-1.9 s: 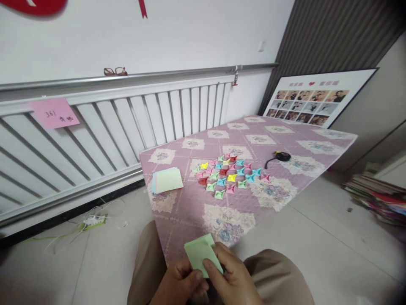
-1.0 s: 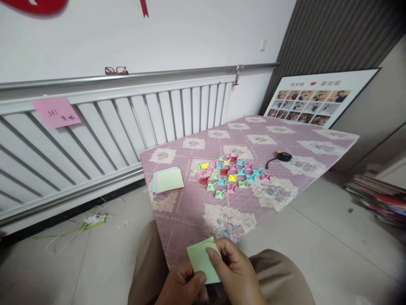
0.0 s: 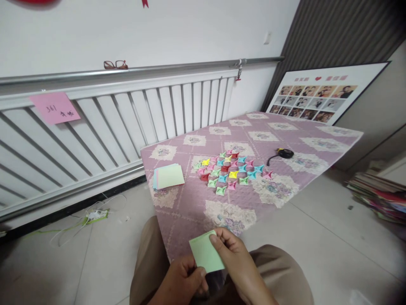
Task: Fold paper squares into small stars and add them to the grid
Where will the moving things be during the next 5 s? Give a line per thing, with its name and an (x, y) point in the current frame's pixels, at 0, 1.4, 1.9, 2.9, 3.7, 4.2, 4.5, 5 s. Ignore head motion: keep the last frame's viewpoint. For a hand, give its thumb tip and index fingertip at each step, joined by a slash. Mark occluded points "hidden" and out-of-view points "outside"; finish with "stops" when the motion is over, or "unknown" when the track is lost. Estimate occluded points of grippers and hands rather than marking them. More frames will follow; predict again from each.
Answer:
light green folded paper square: (207, 252) (195, 241) (199, 242) (194, 227) stops
left hand: (208, 269)/(206, 281) (202, 260)/(202, 262) (200, 256)/(198, 264) (187, 233)/(187, 239) (186, 234)/(193, 226) (186, 234)/(193, 225) (190, 235)/(193, 224) (190, 235)/(193, 225)
right hand: (213, 233)/(211, 239) (207, 248)/(211, 233) (210, 247)/(219, 258) (203, 237)/(200, 232) (201, 232)/(198, 234) (201, 232)/(197, 232) (202, 233)/(197, 233) (205, 237)/(198, 232)

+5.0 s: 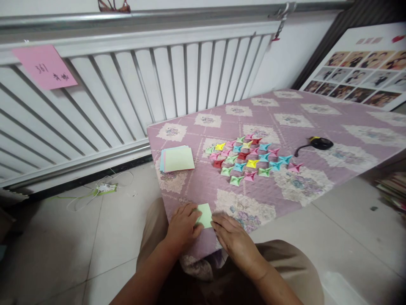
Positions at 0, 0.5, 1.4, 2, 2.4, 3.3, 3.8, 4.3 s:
left hand: (199, 225)/(202, 215) (198, 225)/(202, 214) (192, 229)/(197, 220) (190, 240)/(200, 220) (191, 239)/(202, 223) (192, 241)/(198, 219) (191, 243)/(196, 215) (193, 212)/(194, 208)
right hand: (216, 230)/(208, 224) (208, 242)/(201, 229) (201, 247)/(196, 226) (206, 247)/(207, 227) (204, 241)/(201, 219) (197, 249)/(197, 222) (197, 245)/(195, 223) (199, 257)/(194, 233)

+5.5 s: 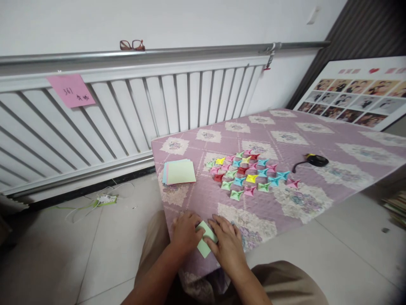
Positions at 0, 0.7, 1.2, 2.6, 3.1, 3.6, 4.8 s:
left hand: (201, 228)/(202, 224) (198, 229)/(201, 230) (197, 233)/(200, 234) (193, 240)/(196, 242) (194, 241)/(197, 243) (194, 242)/(197, 243) (189, 247)/(194, 238)
right hand: (209, 237)/(208, 222) (209, 236)/(208, 227) (212, 235)/(211, 236) (212, 240)/(211, 245) (212, 241)/(210, 246) (214, 243)/(210, 244) (209, 262)/(202, 244)

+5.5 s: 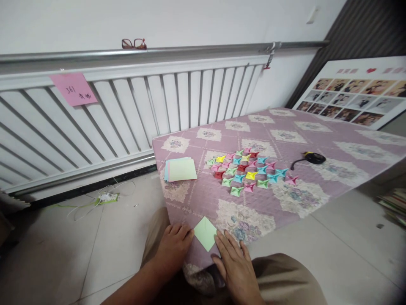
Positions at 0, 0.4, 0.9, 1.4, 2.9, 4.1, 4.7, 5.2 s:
left hand: (189, 241)/(194, 233) (199, 235)/(194, 231) (197, 234)/(195, 228) (205, 247)/(209, 245) (198, 239)/(195, 224) (215, 267)/(212, 244) stops
right hand: (217, 253)/(213, 238) (216, 234)/(217, 231) (214, 233)/(216, 230) (218, 237)/(219, 234) (214, 233)/(216, 239) (208, 223)/(204, 215) (209, 221)/(208, 222) (209, 227)/(208, 227)

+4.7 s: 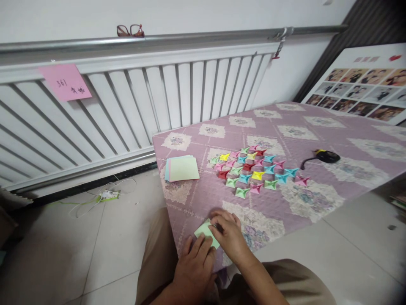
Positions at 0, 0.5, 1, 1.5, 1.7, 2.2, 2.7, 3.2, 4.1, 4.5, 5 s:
left hand: (218, 275)/(216, 250) (217, 277)/(215, 250) (197, 237)/(201, 233) (199, 234)/(201, 237) (197, 234)/(201, 237) (197, 238)/(200, 240) (197, 238)/(199, 240) (199, 247)/(204, 236) (199, 248)/(206, 236) (189, 245)/(197, 234) (190, 240)/(194, 234)
right hand: (212, 225)/(211, 226) (213, 232)/(211, 232) (217, 235)/(218, 239) (219, 235)/(218, 239) (219, 236)/(220, 242) (218, 240)/(218, 243) (218, 241)/(218, 243) (219, 241)/(217, 242) (218, 253)/(207, 239) (226, 253)/(217, 239) (229, 255)/(219, 241)

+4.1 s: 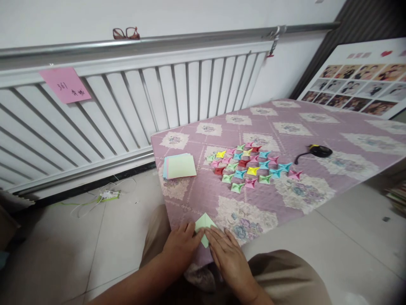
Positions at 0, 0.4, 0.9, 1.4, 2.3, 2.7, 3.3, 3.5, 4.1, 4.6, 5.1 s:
left hand: (196, 240)/(203, 229) (187, 238)/(194, 227) (188, 233)/(192, 228) (210, 262)/(211, 237) (210, 264)/(211, 237) (212, 266)/(211, 237) (197, 243)/(205, 231) (196, 242)/(206, 229) (199, 244)/(209, 234) (197, 246)/(207, 235) (199, 249)/(209, 238)
right hand: (214, 244)/(203, 231) (222, 244)/(213, 231) (224, 246)/(215, 233) (222, 238)/(216, 231) (212, 221)/(210, 218) (212, 226)/(213, 228) (212, 232)/(213, 235) (213, 233)/(211, 233) (213, 235)/(209, 233) (212, 234)/(209, 235) (212, 235)/(210, 237)

